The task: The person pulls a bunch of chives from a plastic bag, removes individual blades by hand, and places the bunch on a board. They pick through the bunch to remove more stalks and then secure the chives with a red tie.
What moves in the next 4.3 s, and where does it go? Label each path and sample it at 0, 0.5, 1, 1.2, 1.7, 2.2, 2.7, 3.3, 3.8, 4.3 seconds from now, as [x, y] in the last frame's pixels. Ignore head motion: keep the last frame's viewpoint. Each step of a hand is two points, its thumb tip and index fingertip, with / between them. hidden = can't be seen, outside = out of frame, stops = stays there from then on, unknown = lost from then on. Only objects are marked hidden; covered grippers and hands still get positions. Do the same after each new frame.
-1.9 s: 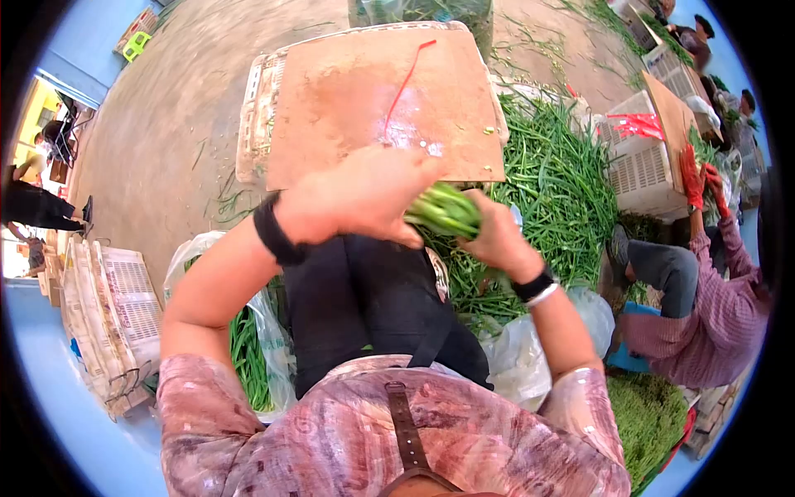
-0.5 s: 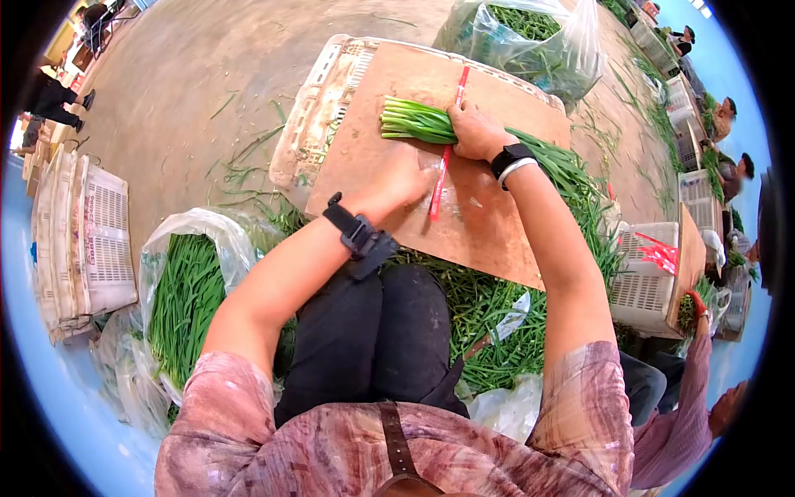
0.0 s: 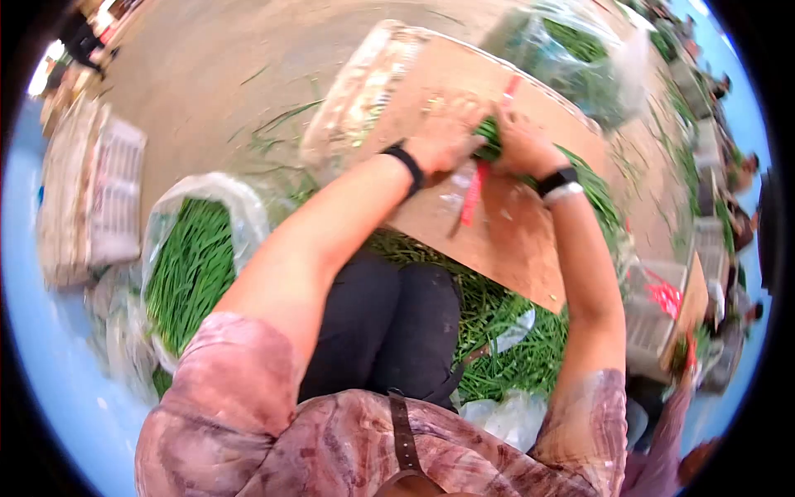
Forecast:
bunch of green chives: [522, 149] [528, 161] [489, 144] [447, 183] [341, 282] stops
thick bunch of green chives: hidden hidden hidden hidden hidden hidden hidden hidden [196, 355] [170, 362]
clear plastic bag of chives: [199, 267] [199, 267] [218, 280] [227, 278] [218, 284] [221, 282] [222, 280] [231, 274] [215, 287] [195, 309]
left hand: [480, 137]/[488, 108] [477, 134]/[472, 100] [165, 365]/[156, 366] [186, 374]/[180, 381] [204, 388]/[205, 382] [214, 389]/[212, 378] [206, 377]/[203, 371] [218, 369]/[215, 362] [206, 378]/[204, 370] [180, 383]/[179, 375]
right hand: [502, 155]/[504, 118] [489, 150]/[491, 115] [498, 151]/[495, 95] [416, 145]/[407, 110] [197, 374]/[193, 371] [221, 381]/[216, 378] [202, 377]/[187, 364] [208, 370]/[199, 366] [206, 375]/[188, 364] [177, 374]/[166, 360]

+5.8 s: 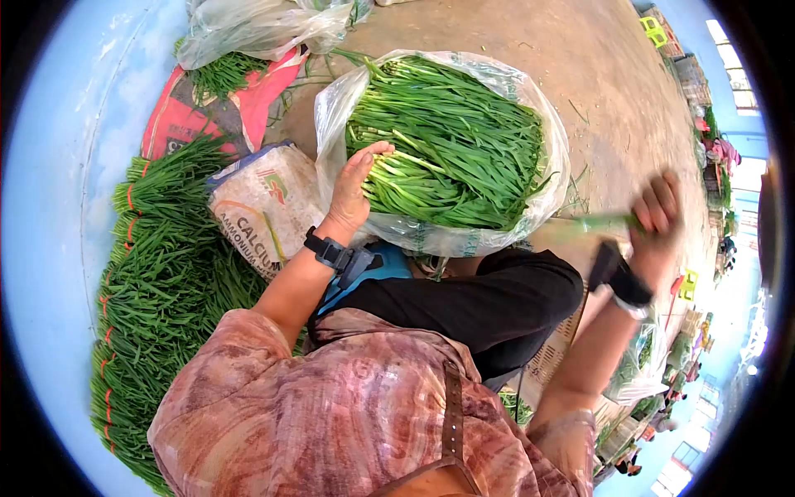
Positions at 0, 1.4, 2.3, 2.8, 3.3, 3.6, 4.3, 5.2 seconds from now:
thick bunch of green chives: hidden [412, 181] [452, 167] [497, 186] [638, 254] [656, 287] [632, 347] [563, 397]
left hand: [369, 153]/[388, 145] [382, 170]/[382, 158] [409, 130]/[396, 104] [412, 212]/[421, 180] [408, 213]/[414, 186] [419, 228]/[432, 198] [654, 306]/[625, 369] [567, 427]/[545, 424]
right hand: [673, 180]/[669, 179] [396, 180]/[394, 148] [431, 173]/[442, 137] [482, 188]/[496, 158] [708, 282]/[717, 256] [715, 299]/[723, 276] [691, 331]/[694, 311] [602, 378]/[603, 374]

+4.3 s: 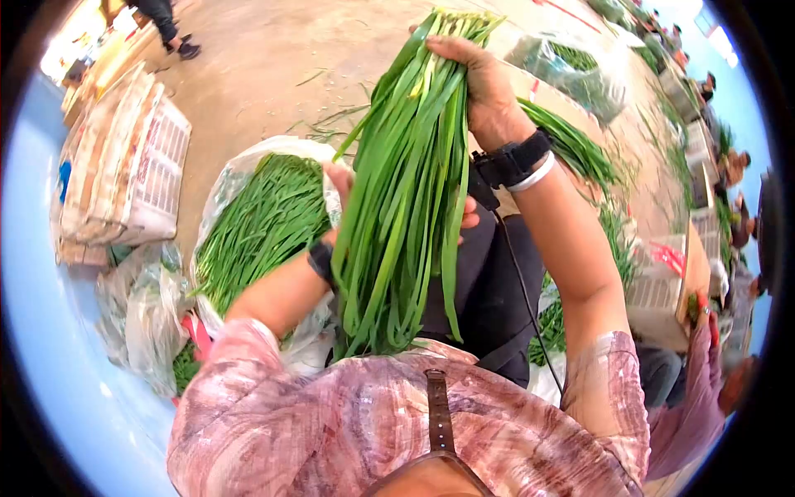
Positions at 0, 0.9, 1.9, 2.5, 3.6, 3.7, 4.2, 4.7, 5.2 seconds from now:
thick bunch of green chives: [407, 174] [511, 241] [587, 266] [580, 270] [581, 257] [581, 257] [578, 260] [576, 259] [584, 265]
left hand: [326, 159]/[458, 176] [524, 273]/[537, 276] [561, 294]/[560, 299] [553, 302]/[541, 305] [553, 291]/[551, 284] [553, 293]/[551, 285] [546, 301]/[545, 289] [546, 290]/[543, 286] [555, 290]/[554, 300]
right hand: [431, 42]/[409, 34] [539, 157]/[534, 154] [620, 277]/[616, 268] [632, 290]/[625, 287] [611, 295]/[609, 291] [615, 297]/[612, 293] [610, 287]/[609, 289] [647, 317]/[647, 314] [632, 267]/[629, 267]

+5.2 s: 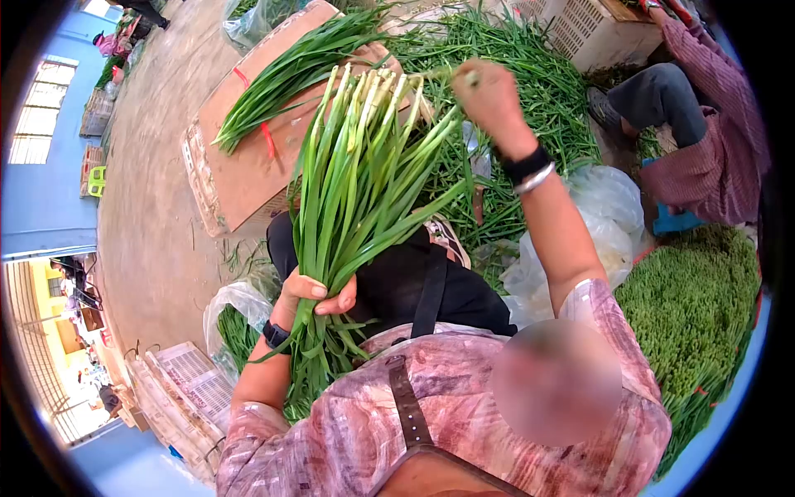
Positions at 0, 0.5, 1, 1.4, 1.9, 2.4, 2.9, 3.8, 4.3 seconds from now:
thick bunch of green chives: [348, 201] [351, 190] [344, 187] [356, 188] [357, 192] [367, 196] [380, 208] [372, 177] [356, 174]
left hand: [319, 290]/[351, 279] [326, 291]/[352, 264] [324, 292]/[350, 260] [329, 288]/[357, 256] [332, 289]/[356, 257] [336, 296]/[357, 272] [341, 309]/[363, 282] [343, 257]/[340, 210] [346, 255]/[342, 225]
right hand: [459, 73]/[457, 76] [435, 121]/[434, 116] [460, 127]/[459, 120] [432, 116]/[425, 101] [471, 126]/[464, 121] [473, 78]/[458, 64] [438, 146]/[424, 134] [468, 91]/[468, 92] [473, 104]/[476, 92]

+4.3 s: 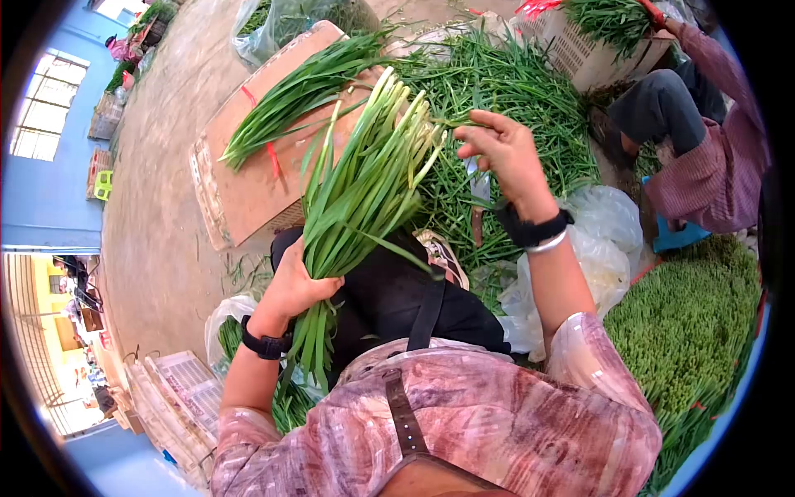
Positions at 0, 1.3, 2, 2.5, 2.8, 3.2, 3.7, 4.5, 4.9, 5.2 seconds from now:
thick bunch of green chives: [354, 199] [331, 200] [343, 196] [306, 160] [305, 156] [320, 157] [335, 165] [341, 145] [327, 150] [311, 154]
left hand: [342, 275]/[340, 246] [331, 271]/[324, 230] [324, 273]/[313, 221] [322, 227]/[306, 183] [341, 231]/[307, 180] [331, 236]/[310, 188] [309, 245]/[292, 194] [284, 222]/[273, 169] [265, 195]/[214, 161] [246, 184]/[219, 154]
right hand: [466, 131]/[471, 119] [475, 200]/[461, 210] [495, 89]/[503, 78] [382, 221]/[377, 194] [369, 260]/[370, 244] [369, 292]/[368, 265] [422, 126]/[418, 118] [447, 89]/[467, 26] [443, 147]/[457, 95] [456, 183]/[445, 150]

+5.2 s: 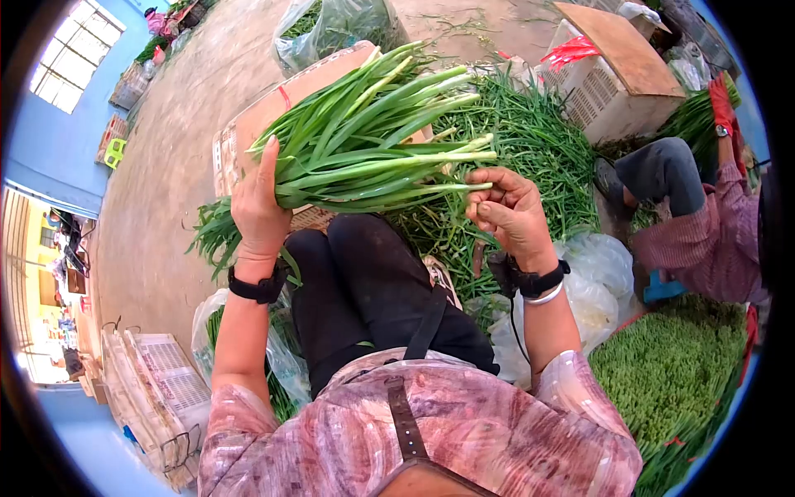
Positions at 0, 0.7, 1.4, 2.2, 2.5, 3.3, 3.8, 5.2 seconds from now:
thick bunch of green chives: [354, 159] [363, 153] [370, 174] [350, 164] [340, 167] [340, 173] [343, 175] [326, 188]
left hand: [286, 174]/[272, 138] [307, 173]/[286, 138] [312, 180]/[296, 144] [286, 174]/[282, 143] [288, 180]/[276, 150] [300, 184]/[287, 153] [294, 186]/[282, 156] [275, 186]/[267, 160]
right hand: [479, 204]/[473, 175] [453, 170]/[450, 159] [470, 205]/[471, 195] [428, 207]/[425, 194] [422, 217]/[418, 205] [416, 252]/[411, 244] [422, 195]/[419, 168] [422, 200]/[416, 162]

